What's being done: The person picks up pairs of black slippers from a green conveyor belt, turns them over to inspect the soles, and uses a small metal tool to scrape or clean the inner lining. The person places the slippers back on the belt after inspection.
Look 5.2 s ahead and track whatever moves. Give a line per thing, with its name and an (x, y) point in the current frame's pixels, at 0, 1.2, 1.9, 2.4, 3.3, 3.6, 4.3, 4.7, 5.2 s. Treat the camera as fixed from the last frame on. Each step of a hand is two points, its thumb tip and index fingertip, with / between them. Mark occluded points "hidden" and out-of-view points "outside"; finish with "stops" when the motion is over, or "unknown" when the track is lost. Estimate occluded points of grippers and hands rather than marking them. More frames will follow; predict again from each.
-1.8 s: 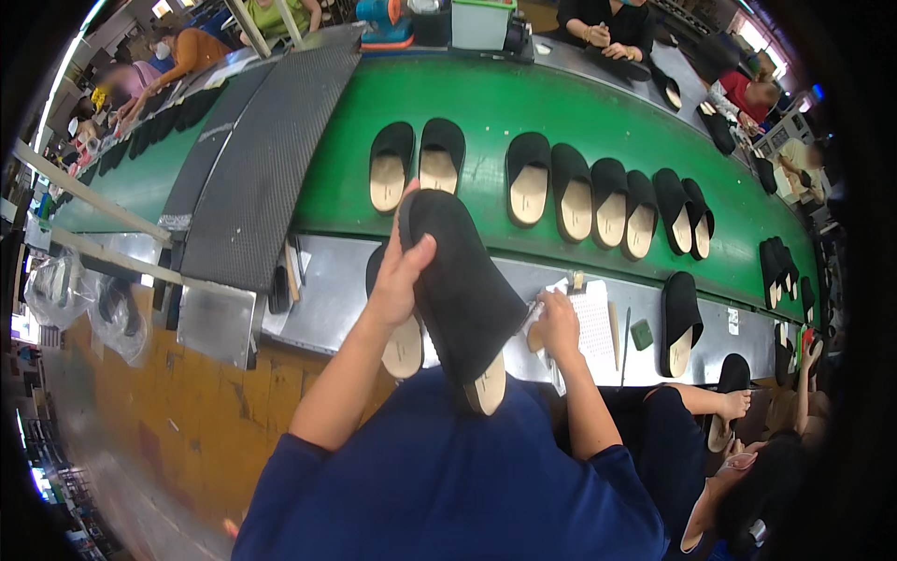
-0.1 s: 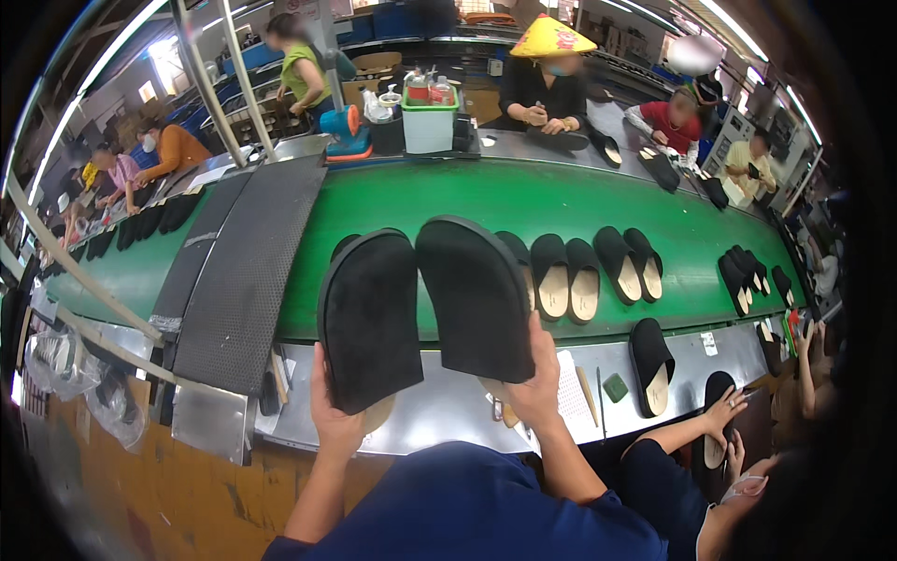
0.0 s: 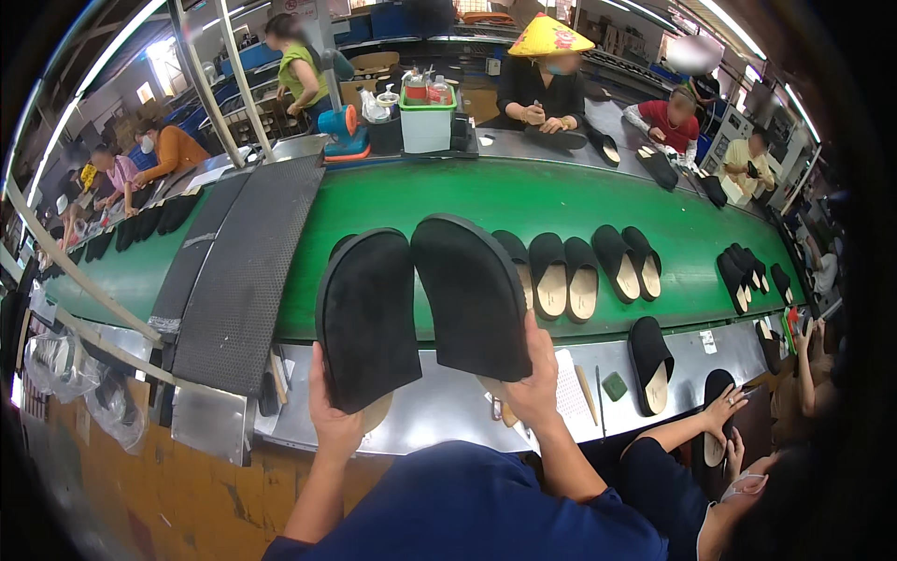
black slipper with beige insole: (367, 328) (274, 265) (243, 194) stops
black slipper with beige insole: (472, 304) (312, 238) (260, 173) stops
black slipper with beige insole: (339, 247) (339, 247) (340, 262) (365, 206) (392, 318) (385, 320) (387, 334) (385, 335) (356, 332)
black slipper with beige insole: (394, 259) (394, 259) (380, 263) (430, 212) (482, 311) (476, 310) (462, 324) (461, 326) (437, 338)
left hand: (376, 387)/(315, 341) (266, 233)/(279, 238) (352, 275)/(344, 273) (352, 245)/(339, 226) (379, 356)/(403, 335) (373, 353)/(396, 333) (338, 336)/(390, 319) (338, 338)/(383, 322) (320, 349)/(351, 327)
right hand: (489, 369)/(531, 308) (458, 386)/(456, 384) (491, 361)/(492, 354) (453, 323)/(468, 280) (500, 341)/(483, 326) (499, 339)/(482, 318) (501, 332)/(483, 310) (497, 333)/(480, 310) (470, 342)/(460, 320)

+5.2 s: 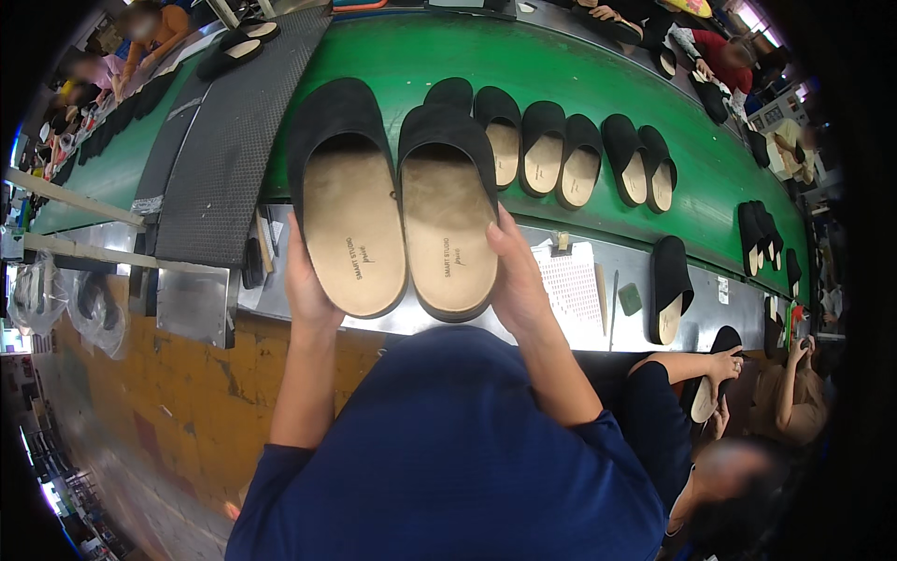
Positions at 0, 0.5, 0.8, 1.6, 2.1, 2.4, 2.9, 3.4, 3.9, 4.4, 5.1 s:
black slipper with beige insole: (346, 198) (342, 218) (351, 235) (351, 235) (351, 235) (351, 235) (362, 251) (499, 150) (681, 102) stops
black slipper with beige insole: (448, 213) (396, 237) (403, 269) (421, 261) (412, 251) (416, 245) (411, 244) (546, 158) (701, 132) stops
black slipper with beige insole: (448, 101) (448, 101) (448, 101) (448, 101) (448, 101) (448, 101) (448, 101) (448, 101) (448, 101) (411, 110) (471, 99)
black slipper with beige insole: (498, 135) (498, 135) (498, 135) (498, 135) (498, 135) (498, 135) (498, 135) (498, 135) (498, 135) (456, 126) (533, 162)
left hand: (295, 222)/(337, 193) (353, 264)/(377, 248) (400, 283)/(410, 276) (416, 267)/(430, 265) (411, 264)/(407, 251) (391, 267)/(394, 250) (333, 287)/(317, 268) (323, 269)/(317, 245) (401, 218)/(388, 199) (417, 142)/(404, 135) (419, 164)/(394, 119)
right hand: (492, 224)/(478, 193) (437, 267)/(447, 220) (529, 303)/(540, 288) (553, 291)/(557, 288) (479, 314)/(481, 295) (431, 281)/(435, 272) (392, 256)/(404, 263) (560, 162)/(562, 180) (576, 216)/(575, 217) (503, 250)/(502, 239) (513, 202)/(537, 173)

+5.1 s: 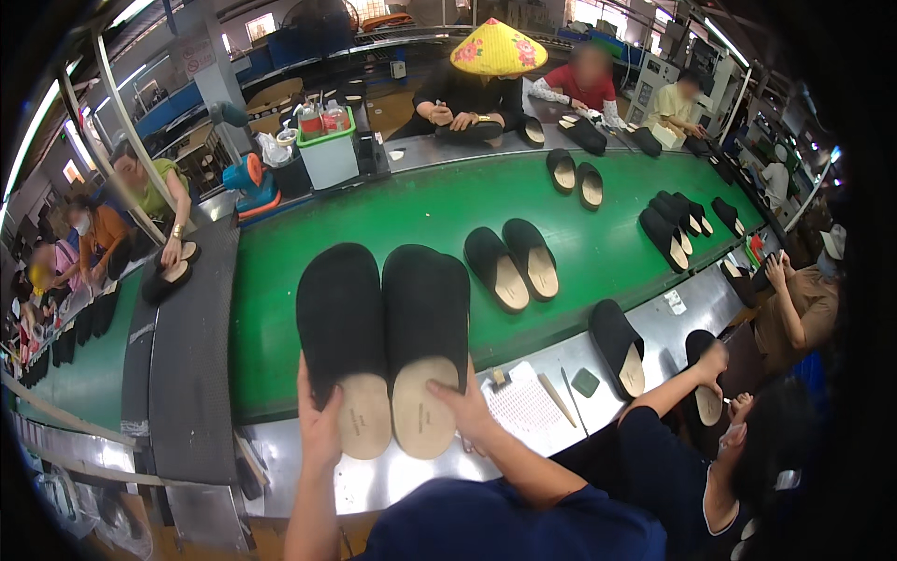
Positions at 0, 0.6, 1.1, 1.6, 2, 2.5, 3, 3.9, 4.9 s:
black slipper with beige insole: (345, 349) (333, 410) (331, 421) (317, 426) (315, 432) (322, 435) (323, 444) hidden hidden
black slipper with beige insole: (426, 351) (438, 363) (437, 364) (440, 360) (396, 387) (410, 386) (415, 384) (356, 400) hidden
left hand: (340, 390)/(309, 355) (320, 410)/(335, 386) (309, 415)/(339, 398) (282, 434)/(324, 405) (277, 428)/(320, 409) (282, 422)/(299, 394) (280, 422)/(295, 391) unknown
right hand: (426, 386)/(440, 346) (462, 384)/(430, 385) (454, 394)/(431, 382) (481, 389)/(436, 375) (443, 369)/(424, 340) (447, 368)/(431, 344) (452, 365)/(431, 346) (416, 428)/(408, 387) (451, 458)/(451, 434)

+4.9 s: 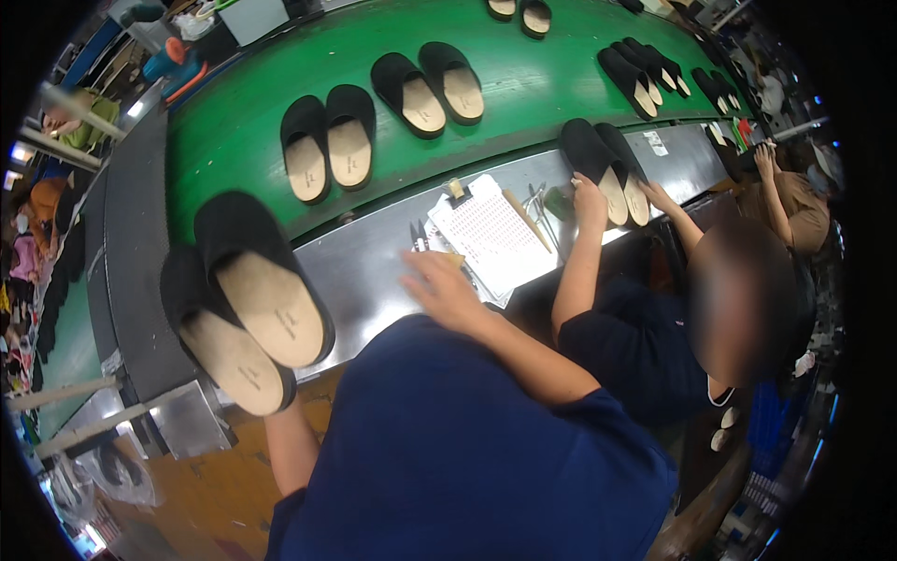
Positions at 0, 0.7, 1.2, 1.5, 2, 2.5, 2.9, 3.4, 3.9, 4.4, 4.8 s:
black slipper with beige insole: hidden hidden hidden hidden hidden hidden hidden (291, 237) outside hidden hidden
black slipper with beige insole: hidden hidden hidden hidden hidden hidden (207, 252) (342, 180) outside hidden hidden
black slipper with beige insole: (304, 149) (304, 149) (304, 149) (304, 149) (304, 149) (304, 149) (304, 149) (304, 149) (304, 149) (250, 197) (266, 206)
black slipper with beige insole: (350, 136) (350, 136) (350, 136) (350, 136) (350, 136) (350, 136) (350, 136) (350, 136) (350, 136) (315, 151) (309, 144)
right hand: (406, 284)/(403, 255) (501, 259)/(501, 257) (499, 268)/(498, 254) (466, 243)/(467, 238) (311, 324)/(300, 317) (315, 336)/(313, 323) (309, 337)/(316, 315) (351, 246)/(360, 240) outside (289, 173)/(308, 161) (294, 158)/(301, 153)

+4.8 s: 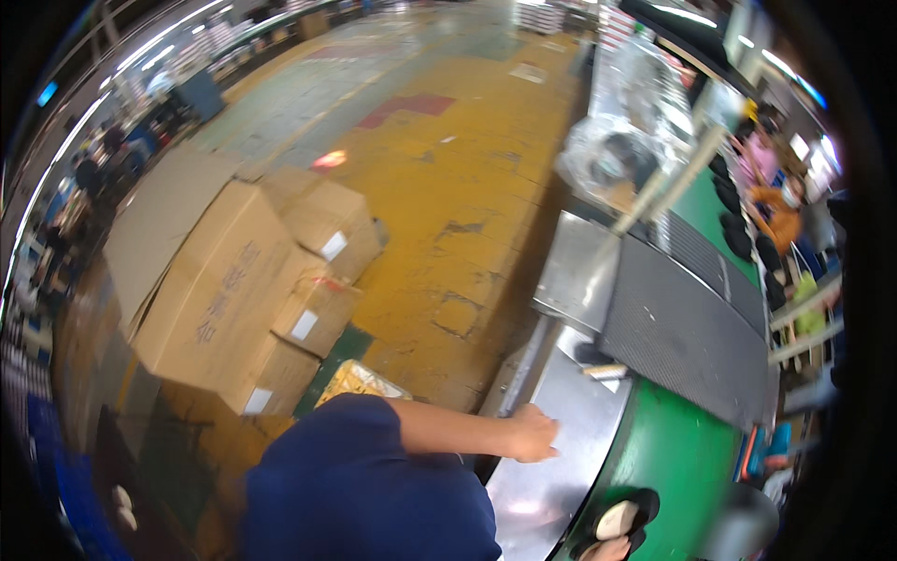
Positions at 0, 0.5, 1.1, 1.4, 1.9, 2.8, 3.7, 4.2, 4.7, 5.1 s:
black slipper with beige insole: (625, 515) (624, 474) (602, 426) (642, 521) (626, 545) (622, 548) (604, 521) (626, 527) (635, 534) (616, 501)
black slipper with beige insole: (622, 543) (627, 503) (611, 479) outside outside outside outside outside outside (547, 533)
left hand: (558, 456)/(545, 438) (600, 416)/(601, 426) (606, 401)/(634, 437) (654, 485)/(647, 508) (631, 506)/(621, 537) (645, 509)/(633, 537) (624, 489)/(616, 516) (630, 483)/(633, 500) (628, 489)/(630, 498) (632, 465)/(635, 488)
right hand: (627, 522)/(624, 524) (631, 496)/(629, 492) (612, 530)/(617, 512) outside outside outside outside outside outside (543, 550)/(558, 549)

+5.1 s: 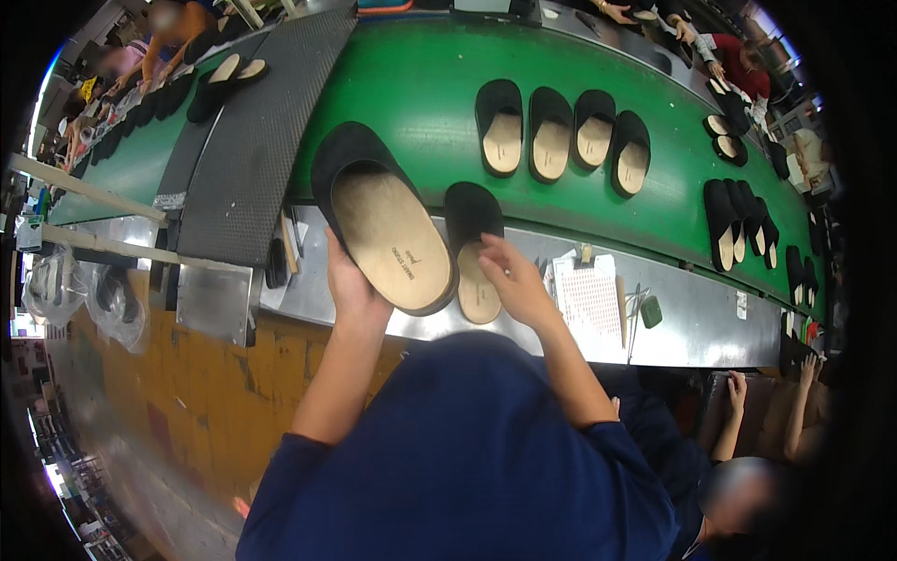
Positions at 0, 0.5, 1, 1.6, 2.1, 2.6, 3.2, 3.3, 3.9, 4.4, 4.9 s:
black slipper with beige insole: (384, 219) (401, 220) (411, 223) (385, 271) (396, 273) (391, 276) (395, 263) (392, 262) (391, 255) (389, 258) (406, 253)
left hand: (332, 223)/(367, 196) (345, 221)/(390, 199) (368, 222)/(397, 205) (358, 265)/(380, 261) (369, 269)/(389, 264) (365, 269)/(384, 266) (373, 260)/(393, 254) (369, 261)/(391, 254) (368, 255)/(390, 249) (366, 257)/(386, 251) (380, 252)/(401, 244)
right hand: (486, 265)/(485, 239) (472, 306)/(458, 241) (473, 302)/(465, 237) (549, 318)/(559, 301) (594, 332)/(600, 326) (594, 330)/(600, 321) (592, 331)/(602, 324) (590, 330)/(601, 323) (590, 332)/(606, 323) (589, 336)/(601, 329) (566, 295)/(564, 292)

